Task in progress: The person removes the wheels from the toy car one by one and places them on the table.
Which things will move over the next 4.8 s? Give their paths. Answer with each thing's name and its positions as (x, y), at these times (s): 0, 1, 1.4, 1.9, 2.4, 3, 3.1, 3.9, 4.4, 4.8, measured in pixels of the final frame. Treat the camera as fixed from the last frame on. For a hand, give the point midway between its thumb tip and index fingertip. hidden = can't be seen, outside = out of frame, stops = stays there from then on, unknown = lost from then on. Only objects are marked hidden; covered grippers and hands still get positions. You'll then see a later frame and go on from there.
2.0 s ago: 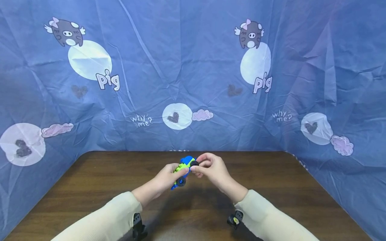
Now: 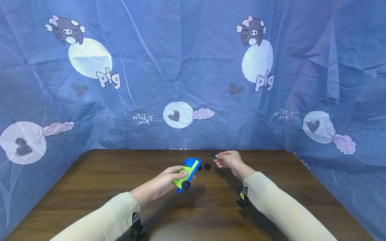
blue and green toy car: (188, 173) (186, 172) (189, 172) (190, 172) (193, 172) (192, 165) (192, 164) (195, 162) stops
black toy wheel: (215, 155) (219, 165) (218, 165) (217, 166) (217, 166) (216, 166) (216, 166) hidden hidden (218, 165)
black toy wheel: (186, 185) (183, 185) (187, 184) (188, 185) (191, 184) (192, 177) (192, 176) (196, 172) (195, 174) (194, 176)
left hand: (187, 168) (185, 169) (189, 168) (189, 168) (192, 167) (189, 161) (190, 160) (194, 161) stops
right hand: (214, 154) (217, 163) (217, 163) (217, 164) (217, 162) (215, 163) (215, 163) (202, 169) (192, 179) (190, 180)

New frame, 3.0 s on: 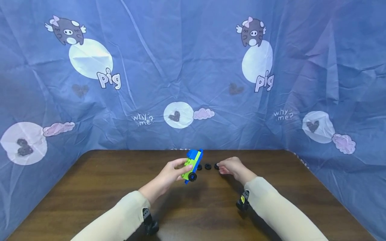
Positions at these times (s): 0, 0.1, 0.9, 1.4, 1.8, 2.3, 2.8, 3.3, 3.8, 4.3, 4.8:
black toy wheel: (192, 177) (193, 175) (196, 172) (195, 174) (195, 176) (195, 176) (194, 176) (194, 175) (193, 171) (197, 168) (204, 163)
right hand: (215, 163) (215, 163) (203, 169) (192, 179) (191, 180) (191, 179) (190, 178) (191, 178) (190, 175) (194, 168) (203, 162)

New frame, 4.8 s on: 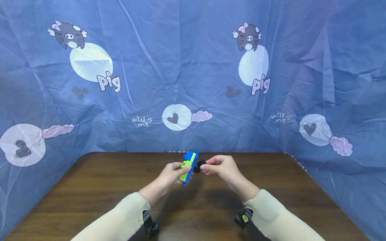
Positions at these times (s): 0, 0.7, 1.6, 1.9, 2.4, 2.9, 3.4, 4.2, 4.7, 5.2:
blue and green toy car: (189, 167) (189, 166) (189, 170) (189, 171) (191, 173) (191, 174) (191, 174) (191, 175) (192, 172) (193, 168)
black toy wheel: (201, 165) (215, 154) (221, 157) (222, 159) (226, 165) stops
right hand: (200, 164) (214, 152) (219, 155) (220, 158) (223, 163) (225, 164) (225, 164) (223, 164) (223, 162) (214, 160)

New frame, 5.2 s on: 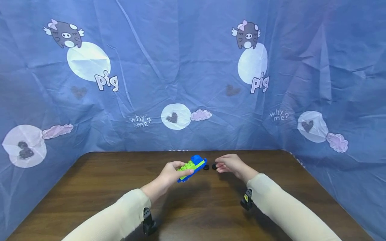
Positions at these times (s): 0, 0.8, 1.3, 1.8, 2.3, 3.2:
blue and green toy car: (192, 167) (194, 167) (192, 164) (187, 160) (179, 164) (180, 182)
left hand: (188, 166) (191, 167) (188, 163) (178, 159) (170, 162) (171, 180)
right hand: (213, 159) (199, 160) (199, 159) (195, 156) (189, 161) (190, 177)

